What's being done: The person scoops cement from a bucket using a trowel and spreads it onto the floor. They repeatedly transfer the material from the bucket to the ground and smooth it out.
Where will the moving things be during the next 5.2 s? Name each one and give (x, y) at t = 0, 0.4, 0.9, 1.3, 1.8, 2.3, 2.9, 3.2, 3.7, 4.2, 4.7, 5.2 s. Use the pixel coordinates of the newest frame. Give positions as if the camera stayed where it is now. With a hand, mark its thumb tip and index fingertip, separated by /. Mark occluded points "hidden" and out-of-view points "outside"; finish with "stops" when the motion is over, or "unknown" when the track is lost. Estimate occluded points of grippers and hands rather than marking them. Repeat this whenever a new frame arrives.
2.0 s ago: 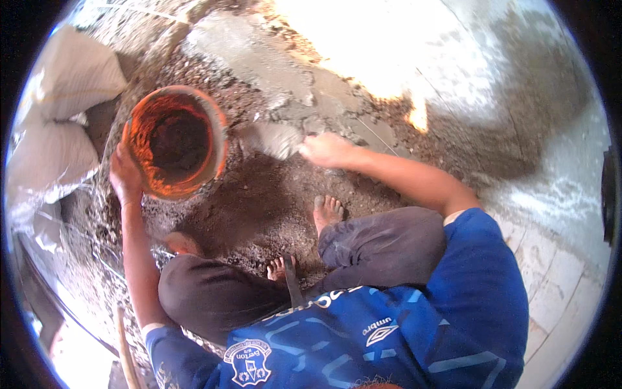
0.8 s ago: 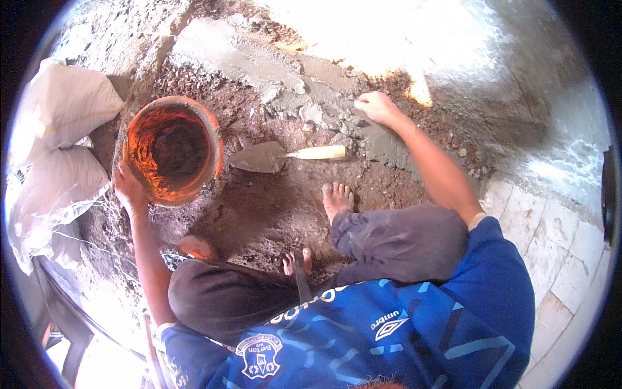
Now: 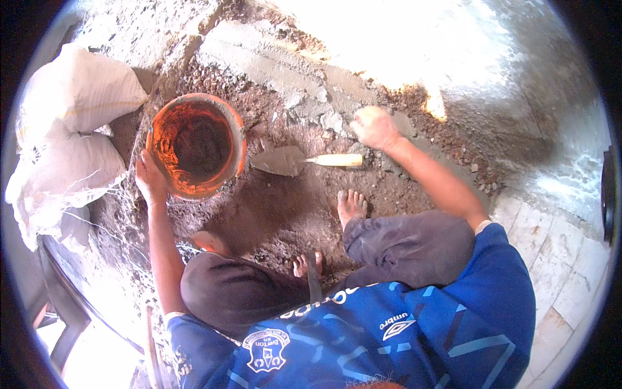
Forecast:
orange bucket: (196, 146) (198, 145) (178, 169) (180, 175) (179, 177) (177, 174) (177, 173) (175, 176) (169, 176) (164, 174) (180, 161) (188, 160)
wooden-handled trowel: (295, 160) (296, 161) (293, 84) (261, 37) (306, 62) (285, 55) (306, 59) (383, 105) (361, 120) (341, 117) (364, 100) (238, 54)
left hand: (145, 150)/(151, 156) (145, 149)/(148, 155) (135, 184)/(142, 196) (142, 194)/(148, 205) (145, 208)/(136, 194) (144, 197)/(136, 184) (142, 198)/(134, 184) (139, 192)/(146, 203) (137, 190)/(141, 204) (138, 183)/(134, 191) (138, 173)/(144, 184) (145, 170)/(149, 184)
right hand: (353, 127)/(359, 122) (333, 162)/(319, 159) (319, 88)/(321, 82) (274, 40)/(281, 37) (331, 70)/(333, 68) (309, 64)/(312, 59) (324, 71)/(331, 68) (406, 127)/(413, 126) (382, 139)/(385, 138) (357, 140)/(362, 141) (385, 123)/(392, 125) (253, 61)/(258, 54)

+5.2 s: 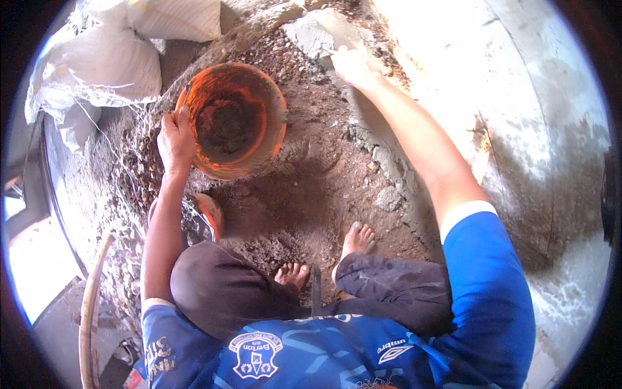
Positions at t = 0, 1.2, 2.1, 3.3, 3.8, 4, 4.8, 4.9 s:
orange bucket: (233, 121) (234, 117) (233, 117) (226, 118) (210, 127) (210, 127) (219, 116) (226, 117)
wooden-handled trowel: (328, 47) (338, 37) (346, 45) (314, 85) (302, 101) stops
left hand: (185, 107)/(180, 122) (189, 100)/(183, 115) (190, 101)/(184, 116) (181, 103)/(176, 119) (164, 125)/(166, 139) (165, 124)/(164, 135) (169, 106)/(166, 118) (173, 105)/(171, 115)
right hand: (340, 62)/(346, 58) (345, 50)/(345, 58) (361, 62)/(365, 66) (331, 97)/(340, 109) (371, 83)/(374, 83) (371, 80)/(375, 82) (357, 158)/(359, 150) (338, 143)/(337, 133)

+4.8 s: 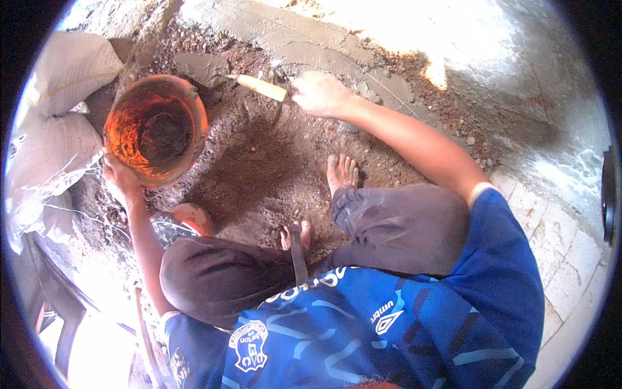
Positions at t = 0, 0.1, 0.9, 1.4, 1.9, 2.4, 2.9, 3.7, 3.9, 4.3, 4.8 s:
orange bucket: (156, 130) (161, 128) (188, 114) (195, 105) (199, 101) (220, 94) (222, 117) (190, 111) (177, 115) stops
wooden-handled trowel: (218, 73) (221, 73) (289, 75) (203, 111) (190, 109) (220, 68) (232, 124) (211, 131) (222, 116) (300, 12) outside
left hand: (108, 151)/(115, 161) (110, 149)/(116, 157) (131, 110)/(143, 127) (138, 85)/(145, 96) (144, 83)/(149, 101) (180, 60)/(179, 87) (184, 93)/(188, 96) (130, 110)/(145, 106) (116, 122)/(128, 118) (117, 126)/(126, 136) (132, 121)/(134, 141)
right hand: (299, 95)/(298, 87) (274, 91)/(269, 82) (312, 95)/(314, 77) (248, 112)/(254, 106) (244, 120)/(246, 116) (266, 80)/(264, 68) (257, 122)/(268, 118) (230, 137)/(240, 145) (251, 125)/(256, 134) (323, 43)/(325, 49) (295, 12)/(301, 7)

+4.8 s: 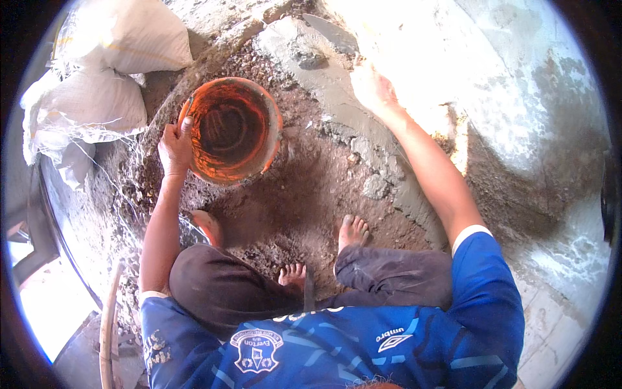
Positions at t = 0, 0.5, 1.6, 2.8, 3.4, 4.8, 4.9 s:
wooden-handled trowel: (344, 45) (319, 59) (290, 51) (319, 59) (294, 67) (311, 47) (336, 43)
left hand: (187, 118)/(181, 135) (198, 112)/(185, 133) (198, 110)/(187, 131) (199, 109)/(188, 128) stops
right hand: (355, 77)/(361, 74) (335, 71)/(342, 72) (293, 53)/(299, 64) (334, 65)/(342, 71) (314, 73)/(321, 77) (325, 52)/(331, 59) (337, 51)/(341, 58)

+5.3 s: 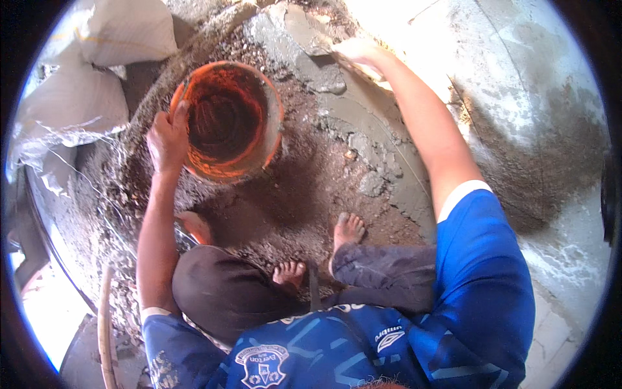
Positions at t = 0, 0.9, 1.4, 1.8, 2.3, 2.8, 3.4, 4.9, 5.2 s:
wooden-handled trowel: (316, 43) (307, 35) (307, 29) (303, 37) (326, 42) (302, 24) (281, 38) (307, 26) (333, 59)
right hand: (333, 50)/(340, 57) (317, 40)/(327, 47) (316, 37)/(318, 45) (315, 41)/(320, 50) (342, 48)/(352, 53) (312, 29)/(314, 37) (300, 42)/(304, 43) (321, 30)/(322, 44) (353, 64)/(360, 69)

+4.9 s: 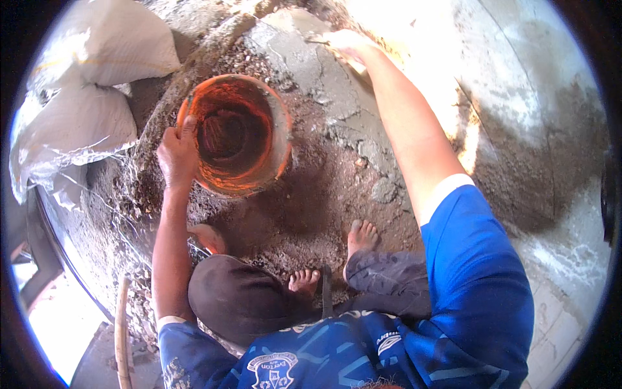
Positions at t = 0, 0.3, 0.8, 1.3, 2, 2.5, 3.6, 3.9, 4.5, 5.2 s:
orange bucket: (236, 135) (231, 136) (229, 134) (218, 133) (223, 135) (225, 133) (187, 135) stops
wooden-handled trowel: (309, 33) (337, 65) (406, 154) (331, 188) (331, 188) (331, 188) (330, 65) (310, 53) (326, 36) (414, 102)
left hand: (190, 118)/(181, 139) (185, 120)/(175, 140) (183, 118)/(175, 134) (175, 122)/(167, 138) (176, 124)/(171, 143) (178, 124)/(173, 141) (146, 150)/(150, 164) stops
right hand: (323, 36)/(325, 50) (357, 70)/(365, 73) (421, 168)/(426, 170) (407, 158)/(413, 160) (411, 154)/(413, 154) (404, 154)/(411, 147) (356, 77)/(362, 81) (330, 62)/(338, 65) (343, 49)/(349, 48) (428, 118)/(431, 114)

